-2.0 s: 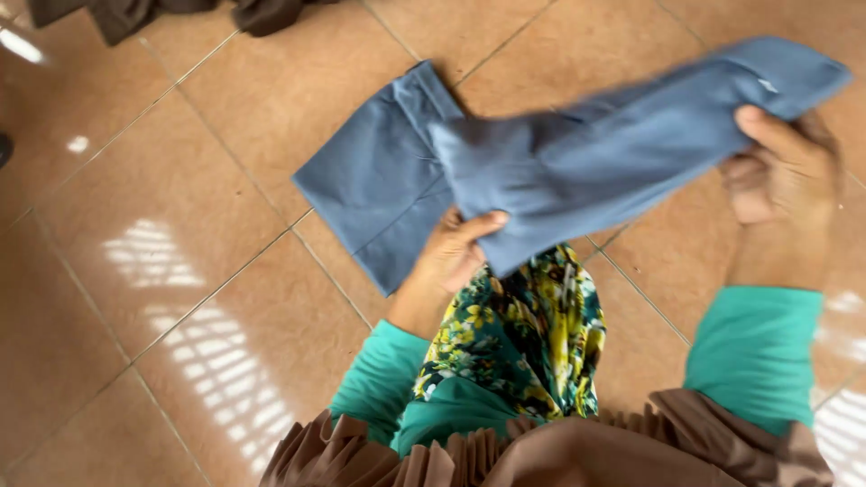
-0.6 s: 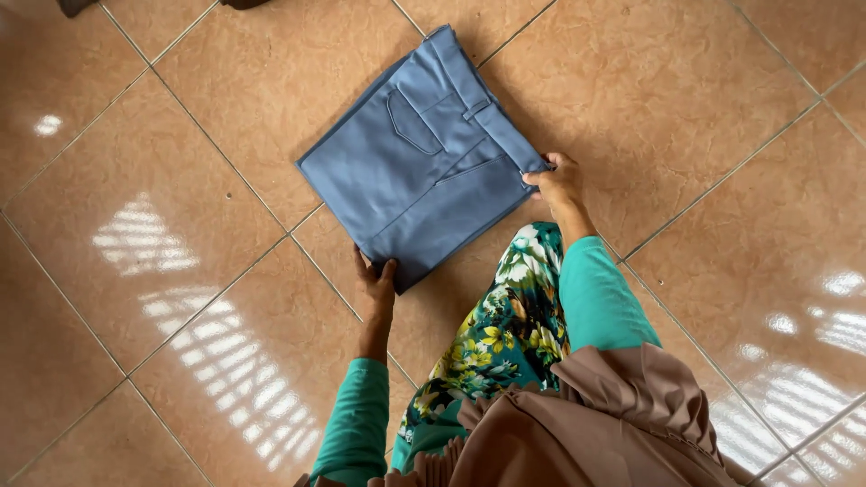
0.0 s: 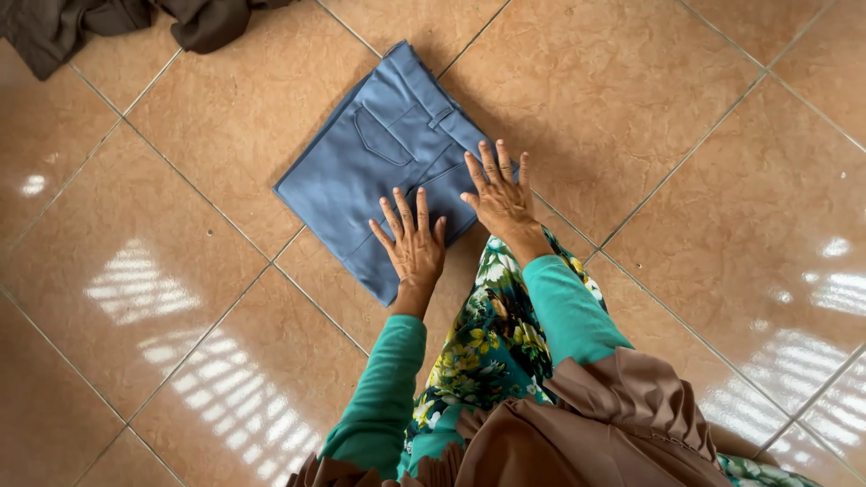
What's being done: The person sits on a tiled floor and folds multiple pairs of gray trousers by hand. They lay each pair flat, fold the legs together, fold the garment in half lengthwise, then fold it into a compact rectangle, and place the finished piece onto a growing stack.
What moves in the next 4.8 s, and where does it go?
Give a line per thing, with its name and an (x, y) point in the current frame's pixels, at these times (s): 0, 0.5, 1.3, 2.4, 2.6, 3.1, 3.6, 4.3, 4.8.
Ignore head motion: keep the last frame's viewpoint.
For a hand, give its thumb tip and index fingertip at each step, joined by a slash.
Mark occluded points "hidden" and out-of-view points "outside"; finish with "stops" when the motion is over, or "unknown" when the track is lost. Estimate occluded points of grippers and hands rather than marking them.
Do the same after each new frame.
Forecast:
gray trousers: hidden hidden hidden outside outside outside outside outside (743, 305)
left hand: (441, 221)/(418, 190) (517, 187)/(494, 156) (774, 337)/(774, 297) outside outside outside outside outside (562, 164)/(548, 164)
right hand: (465, 194)/(468, 154) (528, 193)/(549, 152) (781, 356)/(823, 360) outside outside outside outside outside (685, 341)/(679, 342)

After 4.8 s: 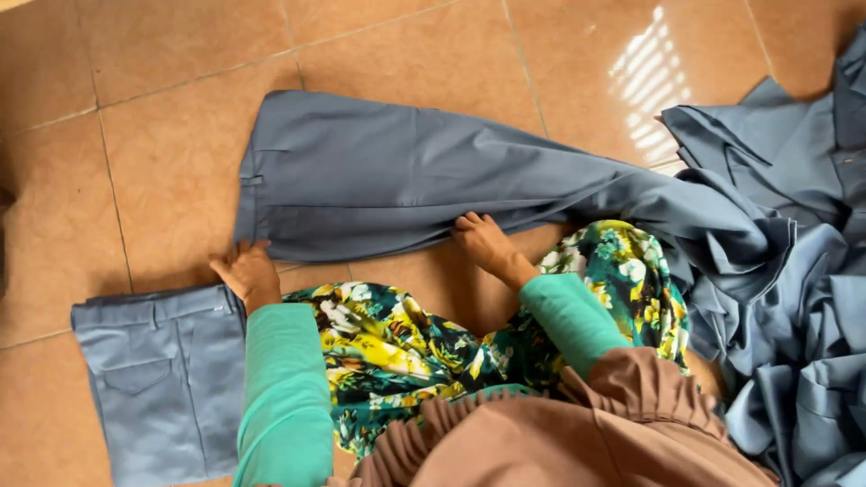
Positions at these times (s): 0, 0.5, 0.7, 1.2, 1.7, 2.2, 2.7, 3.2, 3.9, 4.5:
gray trousers: (460, 176) (430, 183) (428, 178) (368, 191) (375, 191) (332, 182) (384, 179) (393, 191) (407, 179) (378, 189)
left hand: (264, 240)/(262, 248) (384, 200)/(408, 222) (367, 195)/(377, 209) (265, 235)/(281, 245) (350, 219)/(364, 226) (210, 159)/(247, 156) (296, 223)/(308, 242) (446, 242)/(439, 233) (438, 198)/(445, 190) (399, 225)/(392, 237)
right hand: (460, 237)/(459, 241) (411, 235)/(408, 231) (446, 245)/(446, 240) (468, 237)/(474, 243) (482, 242)/(485, 243) (502, 193)/(493, 189) (567, 189)/(550, 192) (581, 188)/(603, 169) (581, 122)/(580, 91) (556, 187)/(561, 169)

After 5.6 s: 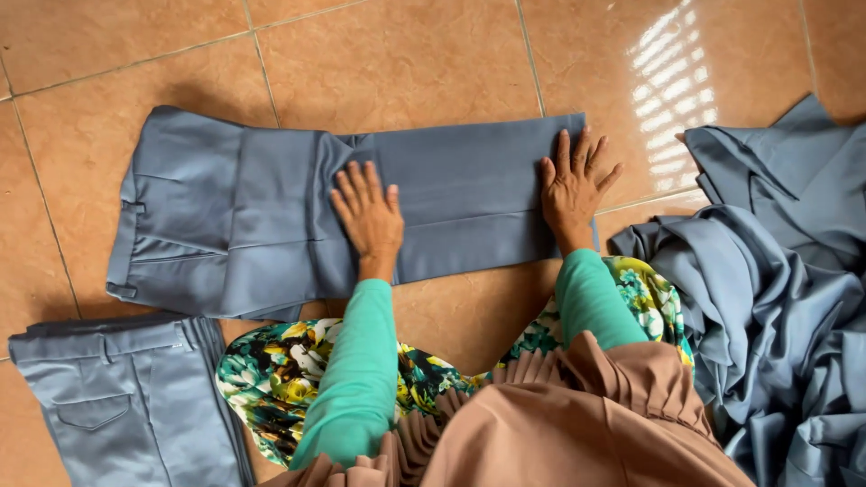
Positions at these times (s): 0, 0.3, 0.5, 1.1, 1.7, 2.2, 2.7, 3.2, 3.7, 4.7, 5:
gray trousers: (359, 210) (351, 207) (347, 213) (358, 214) (391, 205) (359, 197) (361, 198) (368, 195) (363, 197) (409, 206) (414, 223)
left hand: (396, 187)/(374, 163) (449, 185)/(435, 156) (412, 191)/(390, 165) (444, 219)/(417, 197) (565, 203)/(569, 185) (390, 211)/(379, 210) (392, 200)/(364, 182) (400, 208)/(371, 175) (400, 194)/(386, 169) (445, 226)/(432, 201) (460, 289)/(469, 262)
right hand: (541, 161)/(558, 133) (502, 178)/(508, 147) (555, 168)/(590, 135) (600, 169)/(609, 154) (579, 148)/(587, 102) (399, 223)/(409, 185) (546, 182)/(564, 169) (562, 161)/(584, 157) (551, 174)/(568, 151) (571, 241)/(576, 187) (479, 184)/(489, 153)

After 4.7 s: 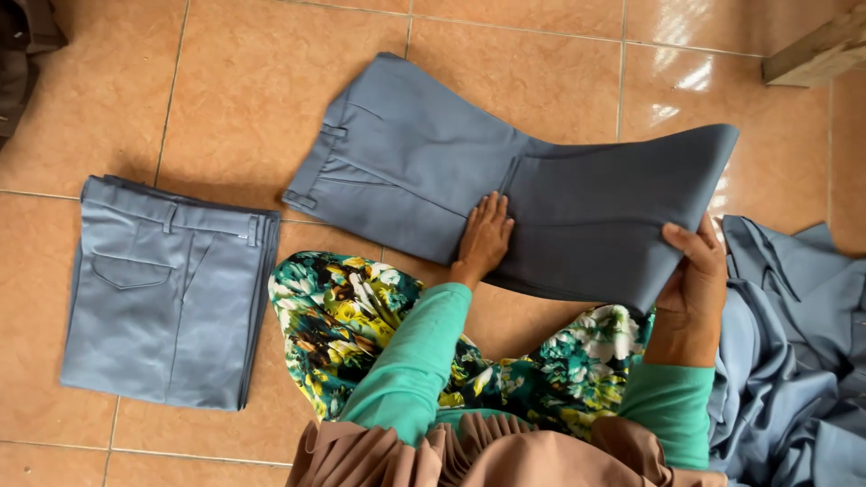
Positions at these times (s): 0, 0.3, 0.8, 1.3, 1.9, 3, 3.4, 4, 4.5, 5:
gray trousers: (507, 183) (518, 191) (465, 183) (519, 191) (514, 194) (437, 198) (496, 186) stops
left hand: (511, 222)/(505, 198) (516, 273)/(527, 256) (518, 300)/(513, 294) (446, 222)/(428, 202) (437, 239)/(407, 224) (495, 175)/(441, 172) (526, 251)/(523, 225) (517, 240)/(521, 209) (482, 170)/(483, 138) (482, 134)/(478, 105)
right hand: (667, 228)/(678, 191) (611, 160)/(627, 139) (480, 210)/(491, 184) (551, 231)/(553, 205) (543, 245)/(554, 219) (509, 283)/(503, 262) (532, 255)/(537, 248) (522, 224)/(539, 198) (544, 186)/(568, 160) (583, 144)/(607, 135)

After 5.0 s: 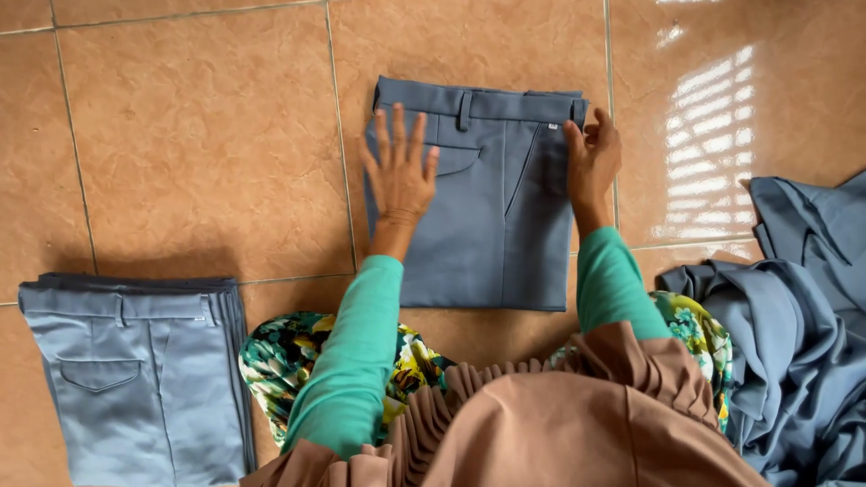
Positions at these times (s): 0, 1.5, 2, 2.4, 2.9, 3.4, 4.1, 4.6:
gray trousers: (474, 196) (469, 221) (441, 244) (106, 326) (151, 395) (144, 387) (141, 378) (141, 378)
left hand: (439, 150)/(425, 116) (502, 317)/(491, 315) (407, 343)/(406, 308) (83, 478)/(86, 436) (209, 468)/(201, 461) (207, 466)/outside (211, 349)/(166, 344) (262, 286)/(218, 272)
right hand: (565, 127)/(594, 111) (547, 197)/(555, 198) (540, 138)/(554, 134) (106, 185)/(98, 132) (198, 326)/(222, 283) (221, 310)/(225, 271) (223, 341)/(182, 324) (296, 275)/(276, 241)

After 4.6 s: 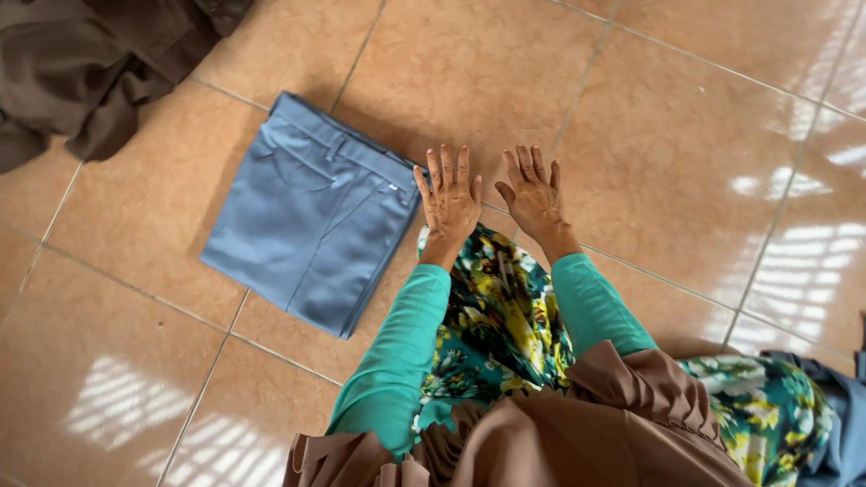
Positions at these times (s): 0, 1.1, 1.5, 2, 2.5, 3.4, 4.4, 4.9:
left hand: (476, 176)/(463, 145) (737, 272)/(746, 240) outside outside outside outside outside outside
right hand: (494, 185)/(503, 150) (747, 283)/(782, 269) outside outside outside outside outside outside

